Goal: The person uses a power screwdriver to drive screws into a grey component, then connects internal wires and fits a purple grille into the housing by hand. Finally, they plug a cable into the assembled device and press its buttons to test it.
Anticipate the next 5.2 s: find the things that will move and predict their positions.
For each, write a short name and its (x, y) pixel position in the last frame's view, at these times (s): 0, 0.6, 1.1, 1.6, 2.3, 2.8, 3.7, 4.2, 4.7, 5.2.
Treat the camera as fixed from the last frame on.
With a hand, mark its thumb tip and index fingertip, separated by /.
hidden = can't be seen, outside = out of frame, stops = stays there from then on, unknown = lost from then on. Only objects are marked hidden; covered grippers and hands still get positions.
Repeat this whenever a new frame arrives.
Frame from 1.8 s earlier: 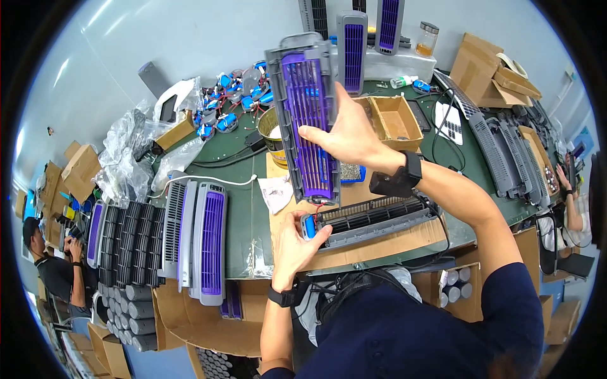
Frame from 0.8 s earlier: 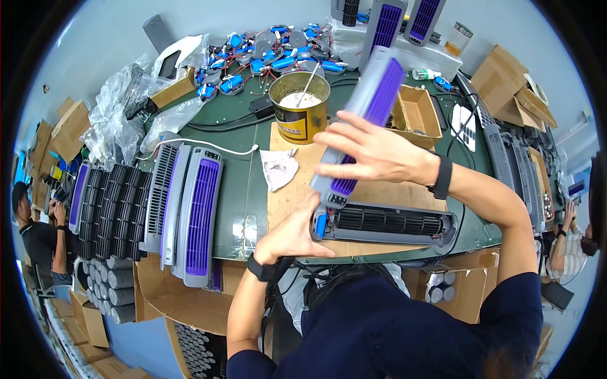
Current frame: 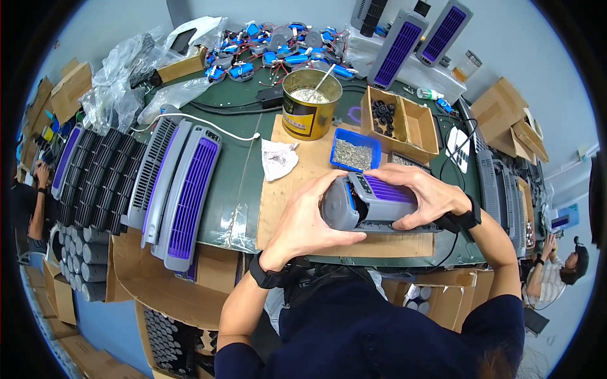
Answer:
grey front cover with purple grille: (391, 193) (389, 199) (404, 189) (395, 194) (382, 238) (352, 237) (179, 219) (179, 220) (183, 218) (181, 212)
grey tower fan housing: (379, 213) (380, 212) (385, 205) (383, 202) (378, 217) (361, 209) (171, 202) (173, 204) (166, 206) (161, 203)
white charging cable: (197, 119) (197, 119) (197, 119) (197, 119) (197, 119) (197, 119) (194, 111) (191, 116) (181, 116) (180, 113)
left hand: (360, 236)/(345, 176) (360, 239)/(350, 168) (374, 233)/(362, 159) (377, 224)/(357, 158) (343, 242)/(338, 191) (300, 238)/(259, 169) (178, 218)/(168, 205) (179, 217)/(171, 204) (196, 212)/(167, 204) (196, 206)/(169, 201)
right hand: (400, 225)/(367, 173) (396, 234)/(373, 172) (409, 225)/(383, 165) (400, 226)/(377, 166) (414, 255)/(402, 205) (390, 250)/(383, 200) (247, 139)/(247, 139) (238, 154)/(239, 151) (240, 155)/(241, 155) (238, 147)/(238, 157)

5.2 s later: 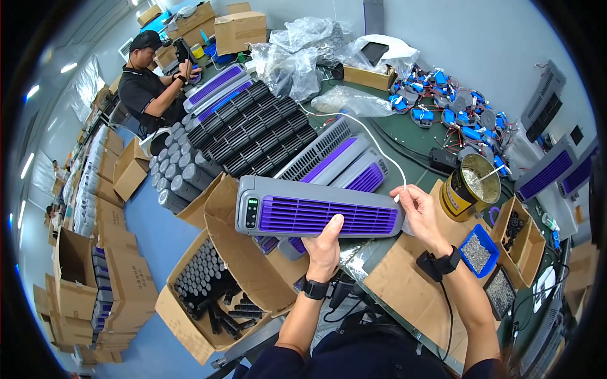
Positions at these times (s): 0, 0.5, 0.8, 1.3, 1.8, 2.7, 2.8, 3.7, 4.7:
grey front cover with purple grille: (322, 214) (324, 215) (332, 236) (428, 283) (463, 301) (453, 294) (461, 300) (456, 305) (441, 334)
grey tower fan housing: (320, 202) (321, 203) (336, 227) (434, 272) (462, 288) (452, 281) (461, 287) (457, 290) (449, 313)
white charging cable: (365, 128) (368, 129) (368, 141) stops
left hand: (340, 218)/(316, 197) (340, 218)/(314, 197) (341, 239)/(334, 209) (434, 290)/(421, 235) (468, 300)/(448, 247) unknown
right hand: (400, 192)/(393, 198) (406, 184)/(400, 191) (420, 212)/(426, 193) (479, 310)/(475, 297) (489, 327)/(483, 316) (490, 325)/(483, 314) (490, 325)/(482, 314) (469, 336)/(479, 311) (447, 343)/(471, 303)

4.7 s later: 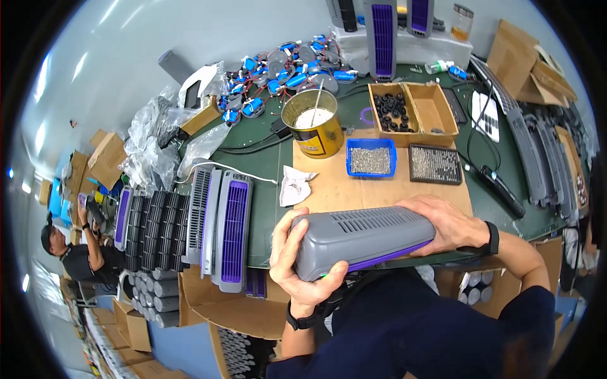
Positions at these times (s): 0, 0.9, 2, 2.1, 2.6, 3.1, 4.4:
grey tower fan housing: (365, 235) (388, 212) (400, 219) stops
left hand: (350, 262)/(307, 216) (349, 231)/(338, 222) (349, 157)/(347, 155) (347, 158)/(345, 157) (328, 235)/(328, 229) (344, 247)/(341, 240) (350, 168)/(347, 161)
right hand: (415, 250)/(398, 203) (434, 229)/(427, 191) (370, 154)/(369, 155) (366, 154)/(367, 153) (349, 194)/(342, 194) (350, 194)/(345, 189) (377, 164)/(379, 160)

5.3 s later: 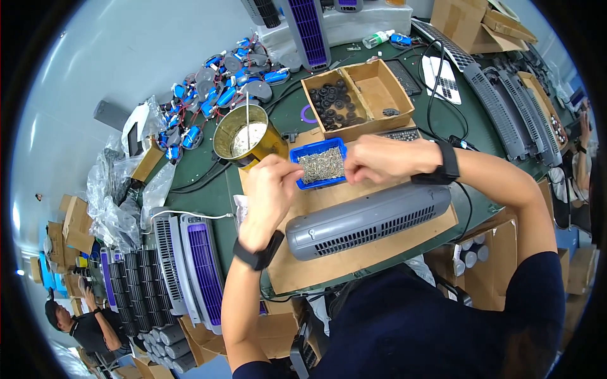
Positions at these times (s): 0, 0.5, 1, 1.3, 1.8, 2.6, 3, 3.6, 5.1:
black power screwdriver: (462, 144) (462, 144) (462, 144) (462, 144) (462, 144) (462, 144) (462, 144) (462, 144) (487, 150)
left hand: (300, 177)/(300, 171) (361, 249)/(365, 242) (376, 244)/(373, 241) (376, 240)/(373, 240) (287, 180)/(281, 180) (309, 164)/(312, 162) (298, 161)/(300, 157) (414, 173)/(418, 166) (407, 209)/(416, 179)
right hand: (360, 178)/(358, 179) (369, 192)/(358, 185) (367, 194)/(352, 186) (367, 193)/(352, 186) (337, 163)/(336, 159) (336, 150)/(333, 149) (443, 189)/(441, 186) (432, 218)/(443, 213) (473, 164)/(481, 147)

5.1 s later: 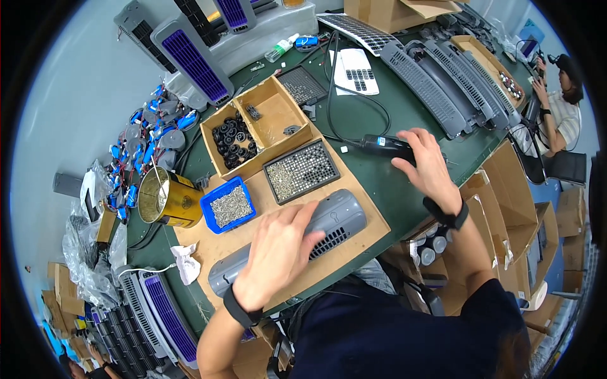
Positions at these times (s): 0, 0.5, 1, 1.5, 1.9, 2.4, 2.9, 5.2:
black power screwdriver: (394, 147) (409, 195) (291, 267) (186, 242) (304, 258) (214, 317) (127, 317) (141, 349)
left hand: (315, 234)/(318, 200) (318, 243)/(313, 191) (321, 237)/(317, 188) (319, 222)/(319, 192) (311, 238)/(302, 193) (258, 264)/(259, 232) (270, 266)/(263, 230) (267, 292)/(244, 260)
right hand: (398, 158)/(402, 137) (485, 168)/(412, 124) (452, 214)/(362, 176) (342, 226)/(349, 214) (453, 244)/(358, 186) (377, 294)/(287, 246) (256, 290)/(265, 268) (237, 316)/(243, 314)

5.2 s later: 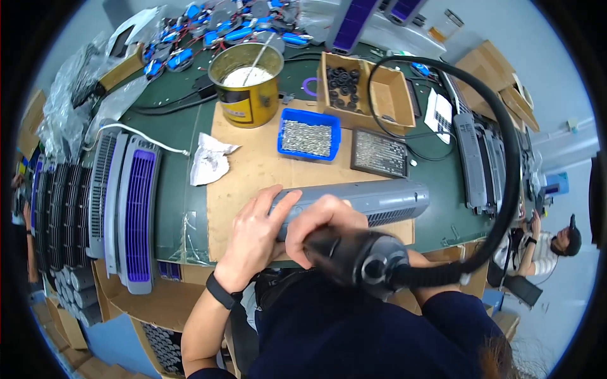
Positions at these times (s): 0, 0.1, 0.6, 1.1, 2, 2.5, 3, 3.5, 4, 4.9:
grey tower fan housing: (349, 208) (340, 216) (325, 223) (323, 224) (333, 228) (332, 229) (332, 228) (333, 225) (331, 230) (332, 231)
black power screwdriver: (349, 257) (429, 234) (458, 155) (455, 184) (428, 136) (411, 186) (401, 166) (297, 117) (307, 186) (300, 176)
left hand: (289, 242)/(304, 196) (275, 251)/(291, 203) (345, 250)/(359, 201) (343, 241)/(355, 196) (306, 245)/(321, 202) (308, 234)/(318, 212) (305, 247)/(308, 192) (288, 248)/(271, 191) (289, 251)/(280, 206) (287, 254)/(279, 215)
right hand: (298, 253)/(305, 254) (410, 263)/(388, 216) (497, 157)/(449, 126) (425, 179)/(427, 181) (484, 141)/(393, 115) (372, 199)/(372, 183) (462, 177)/(358, 157) (362, 89)/(259, 113) (266, 201)/(262, 191) (303, 195)/(263, 197)

